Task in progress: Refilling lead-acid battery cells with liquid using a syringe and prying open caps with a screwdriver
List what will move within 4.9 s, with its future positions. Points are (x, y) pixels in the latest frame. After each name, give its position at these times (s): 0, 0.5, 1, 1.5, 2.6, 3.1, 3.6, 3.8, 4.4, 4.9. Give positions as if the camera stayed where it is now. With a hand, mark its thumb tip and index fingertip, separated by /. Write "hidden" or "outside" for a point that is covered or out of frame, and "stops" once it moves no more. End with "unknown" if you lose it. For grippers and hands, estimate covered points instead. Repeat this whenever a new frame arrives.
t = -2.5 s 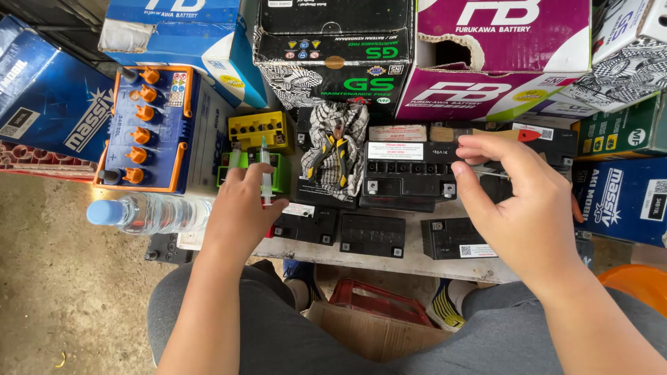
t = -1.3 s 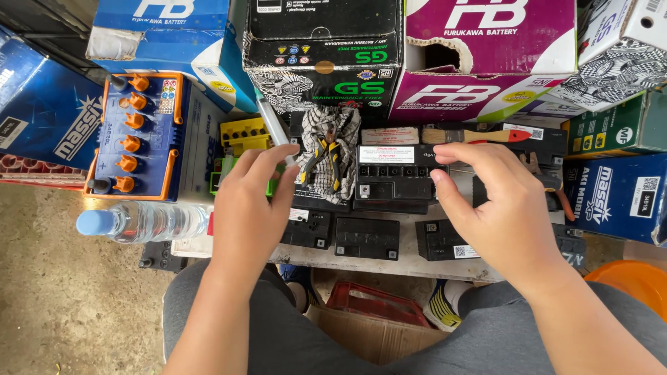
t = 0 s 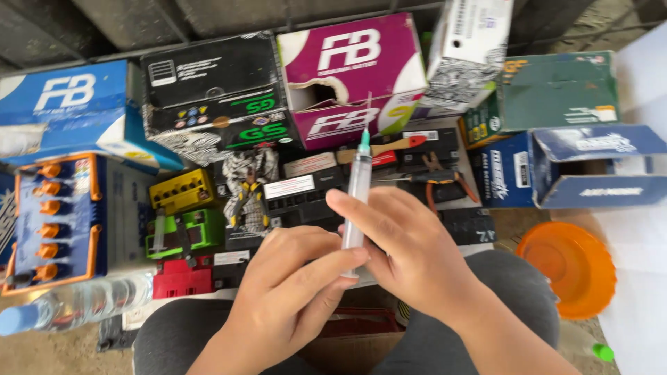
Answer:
large clear syringe with green needle hub: (357, 206) (613, 291) (651, 301) (606, 288) (567, 278) (568, 276) stops
left hand: (344, 277)/(361, 250) (541, 322)/(586, 327) (616, 321)/(644, 313) (575, 296)/(594, 285) (550, 282)/(559, 268) (547, 280)/(562, 262) (547, 279)/(557, 255) (548, 278)/(558, 258) (555, 280)/(562, 266) (556, 279)/(559, 270)
right hand: (352, 233)/(337, 194) (563, 301)/(576, 272) (602, 322)/(643, 298) (572, 297)/(584, 287) (547, 288)/(548, 285) (543, 287)/(545, 287) (550, 286)/(552, 284) (551, 284)/(549, 283) (553, 287)/(553, 283) (551, 286)/(556, 275)

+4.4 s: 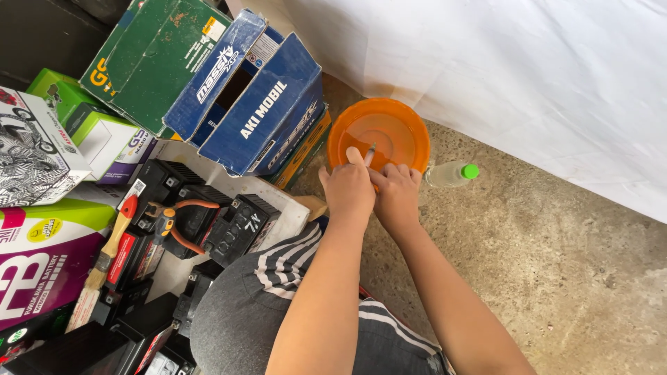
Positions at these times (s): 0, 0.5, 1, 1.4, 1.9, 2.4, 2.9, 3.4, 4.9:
left hand: (359, 180)/(356, 162) (358, 180)/(356, 168) (357, 183)/(356, 172) (357, 186)/(355, 175) (357, 190)/(354, 180) (358, 195)/(352, 182) (359, 197)/(351, 185) (359, 200)/(351, 189) (356, 197)/(353, 190)
right hand: (369, 182)/(366, 180) (371, 180)/(364, 170) stops

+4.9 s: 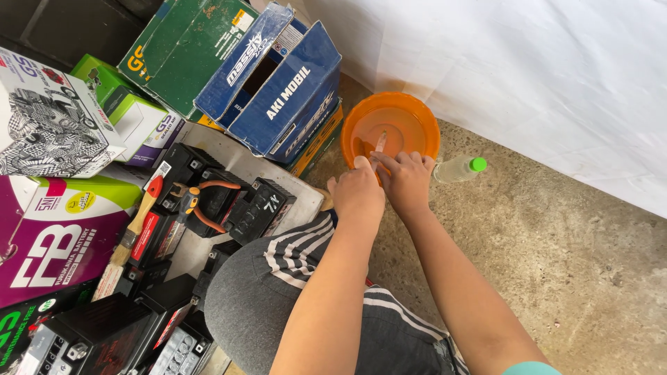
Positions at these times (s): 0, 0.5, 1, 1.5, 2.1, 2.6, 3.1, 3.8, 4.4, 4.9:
large clear syringe with green needle hub: (377, 152) (378, 151) (378, 151) (378, 151) (378, 151) (379, 150) (379, 150) (374, 158) (345, 179) (77, 319)
left hand: (370, 183)/(367, 177) (371, 185)/(367, 179) (371, 184)/(366, 178) (372, 185)/(366, 179) (369, 184)/(366, 178) (370, 184)/(366, 178) (368, 191)/(370, 178) (382, 190)/(384, 171) (265, 251)/(257, 225) outside/(18, 354)
right hand: (379, 168)/(377, 157) (378, 169)/(376, 158) (378, 169)/(376, 158) (379, 169)/(376, 158) (378, 167)/(377, 158) (378, 168)/(378, 160) (378, 170)/(373, 161) (382, 167)/(385, 173) (328, 178)/(321, 168) (69, 343)/(63, 327)

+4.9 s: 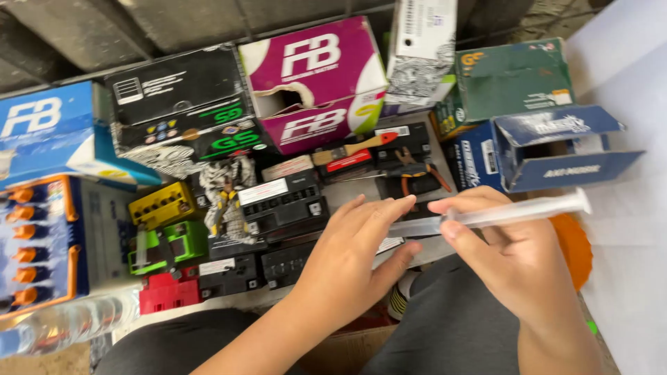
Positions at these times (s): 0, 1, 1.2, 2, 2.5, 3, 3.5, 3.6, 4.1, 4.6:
large clear syringe with green needle hub: (479, 218) (329, 149) (339, 145) (307, 165) (292, 164) (288, 168) (298, 181) (300, 181) (289, 186) (312, 190)
left hand: (416, 247)/(414, 202) (240, 208)/(262, 175) (195, 189)/(208, 163) (256, 245)/(244, 189) (261, 244)/(245, 192) (265, 242)/(245, 190) stops
right hand: (447, 224)/(433, 208) (311, 169)/(380, 67) (332, 146)/(383, 81) (304, 161)/(326, 136) (289, 164)/(304, 120) (280, 170)/(287, 120) (287, 179)/(297, 163) (288, 178)/(298, 164) (279, 182)/(308, 154) (297, 193)/(299, 169)

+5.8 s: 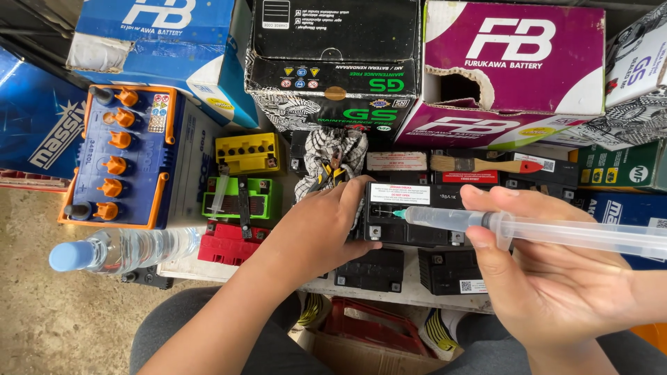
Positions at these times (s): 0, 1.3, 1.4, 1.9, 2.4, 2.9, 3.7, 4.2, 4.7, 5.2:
large clear syringe with green needle hub: (502, 228) (501, 231) (501, 231) (500, 231) (499, 231) (499, 231) (499, 231) (499, 231) (500, 228) (527, 225)
right hand: (482, 221)/(496, 200) (481, 221)/(636, 249) (482, 220)/(628, 248) (483, 224)/(631, 260) (481, 226)/(620, 247) (483, 226)/(621, 261) (480, 227)/(623, 251) (481, 220)/(615, 246) (484, 216)/(608, 231) (507, 209)/(537, 204)

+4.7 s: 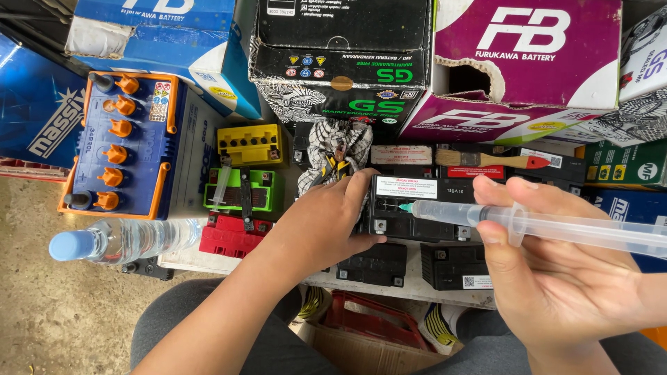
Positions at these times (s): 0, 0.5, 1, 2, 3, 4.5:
large clear syringe with green needle hub: (514, 223) (539, 221) (545, 219) (512, 224) (507, 231) (555, 228)
right hand: (496, 211)/(631, 226) (519, 204)/(550, 199) (529, 202)/(553, 196) (490, 208)/(515, 215) (483, 217)/(498, 217) (537, 213)/(562, 207)

